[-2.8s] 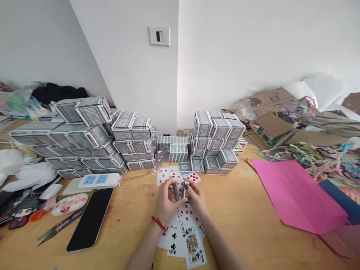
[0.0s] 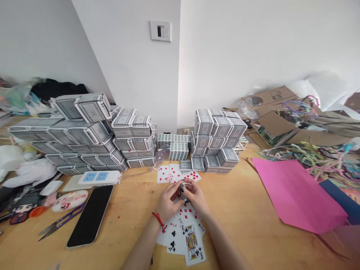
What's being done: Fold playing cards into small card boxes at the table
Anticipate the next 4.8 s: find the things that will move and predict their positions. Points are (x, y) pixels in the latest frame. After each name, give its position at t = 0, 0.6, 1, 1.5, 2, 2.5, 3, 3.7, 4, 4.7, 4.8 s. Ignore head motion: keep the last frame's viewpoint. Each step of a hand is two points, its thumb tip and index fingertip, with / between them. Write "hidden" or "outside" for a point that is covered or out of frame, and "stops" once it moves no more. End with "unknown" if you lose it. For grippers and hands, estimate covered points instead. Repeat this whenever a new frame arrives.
folded grey-backed playing card: (183, 191) (186, 189) (188, 191) (186, 189) (184, 186) (184, 183) (184, 186) (184, 186) stops
left hand: (181, 200)/(184, 181) (187, 202)/(185, 183) (187, 203)/(185, 184) (179, 190)/(178, 176) (181, 192)/(180, 176) (180, 192)/(178, 177) (182, 196)/(182, 179) (181, 197)/(182, 181) stops
right hand: (184, 190)/(184, 182) (183, 191)/(183, 184) (184, 192)/(184, 182) (183, 192)/(184, 181) (180, 195)/(189, 174) (185, 193)/(188, 173) (189, 188)/(189, 174) (189, 184)/(186, 176) (189, 185)/(185, 178) stops

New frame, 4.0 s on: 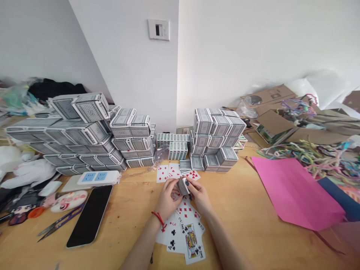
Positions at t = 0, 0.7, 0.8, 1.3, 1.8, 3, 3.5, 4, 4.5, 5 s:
folded grey-backed playing card: (183, 186) (184, 188) (184, 188) (182, 185) (182, 186) (180, 183) (181, 186) (180, 190) (181, 195) (179, 184)
left hand: (180, 196)/(181, 181) (181, 198)/(183, 182) (181, 198)/(183, 182) (179, 194)/(179, 179) (178, 195)/(179, 180) (177, 192)/(177, 177) (177, 195)/(179, 178) (177, 187)/(177, 193) (176, 189)/(177, 198) (173, 186)/(173, 196)
right hand: (188, 184)/(184, 177) (188, 184)/(185, 179) (188, 184)/(185, 179) (189, 183)/(185, 186) (188, 184)/(186, 190) (183, 188)/(183, 179) (185, 188)/(185, 186) (184, 187)/(183, 191) (185, 186)/(186, 200) (185, 185)/(184, 189)

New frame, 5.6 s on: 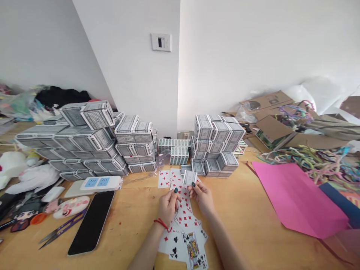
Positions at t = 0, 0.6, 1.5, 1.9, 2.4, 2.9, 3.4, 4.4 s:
folded grey-backed playing card: (190, 178) (198, 169) (197, 169) (197, 169) (197, 169) (197, 169) (197, 169) hidden
king of clubs playing card: (195, 251) (195, 251) (195, 251) (191, 248) (182, 211) (191, 204) (176, 202) (173, 198)
left hand: (176, 192)/(180, 202) (176, 191)/(179, 202) (168, 188)/(173, 197) (156, 185)/(162, 192) (155, 185)/(162, 192) (169, 188)/(176, 197) (179, 192)/(175, 200) (176, 189)/(175, 191)
right hand: (193, 185)/(192, 188) (205, 174)/(201, 182) (189, 183)/(185, 179) (191, 245)/(185, 224) (178, 219)/(180, 196) (192, 207)/(199, 185) (196, 194)/(192, 183) (205, 183)/(205, 178)

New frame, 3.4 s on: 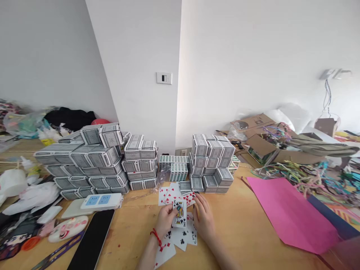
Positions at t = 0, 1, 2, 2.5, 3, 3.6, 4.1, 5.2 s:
king of clubs playing card: (179, 213) (176, 210) (174, 205) (182, 201) (181, 209) (174, 203) (177, 206) (178, 206)
left hand: (181, 207)/(176, 216) (177, 204)/(176, 207) (171, 206)/(167, 197) (173, 208)/(173, 203) (175, 210)/(177, 203) (171, 204)/(168, 200) (174, 205)/(172, 202) (175, 207)/(174, 202)
right hand: (196, 209)/(192, 197) (204, 197)/(204, 193) (198, 203)/(197, 195) (200, 201)/(197, 204) (194, 202)/(192, 203) (195, 201)/(194, 200) stops

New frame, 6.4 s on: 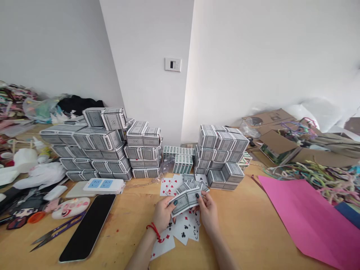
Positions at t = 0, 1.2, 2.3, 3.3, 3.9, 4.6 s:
king of clubs playing card: (181, 203) (182, 206) (181, 205) (183, 206) (185, 204) (177, 194)
folded grey-backed playing card: (194, 197) (194, 198) (192, 199) (188, 203) (187, 202) (177, 194)
left hand: (179, 202)/(180, 203) (180, 203)/(177, 212) (179, 203)/(180, 207) (180, 204)/(182, 206) (182, 205)/(184, 207) (175, 196)/(172, 193)
right hand: (199, 195)/(197, 194) (199, 197)/(194, 192) (197, 197)/(193, 193) (191, 201)/(188, 201) (193, 199)/(193, 201) (196, 196)/(196, 194)

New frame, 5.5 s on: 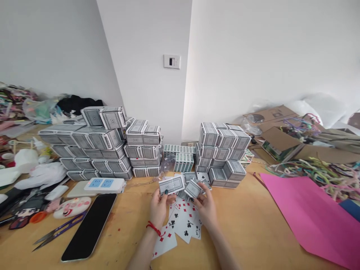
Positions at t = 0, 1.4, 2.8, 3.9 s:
king of clubs playing card: (172, 185) (174, 188) (181, 196) (184, 198)
folded grey-backed playing card: (173, 184) (175, 188) (180, 196) (183, 198)
folded grey-backed playing card: (193, 190) (191, 192) (196, 198) (195, 200)
left hand: (168, 191)/(167, 189) (171, 194)/(172, 192) (176, 198)/(176, 200) (180, 200)/(181, 201)
right hand: (194, 198)/(199, 184) (193, 201)/(196, 185) (196, 195)/(197, 191) (194, 197)/(194, 194)

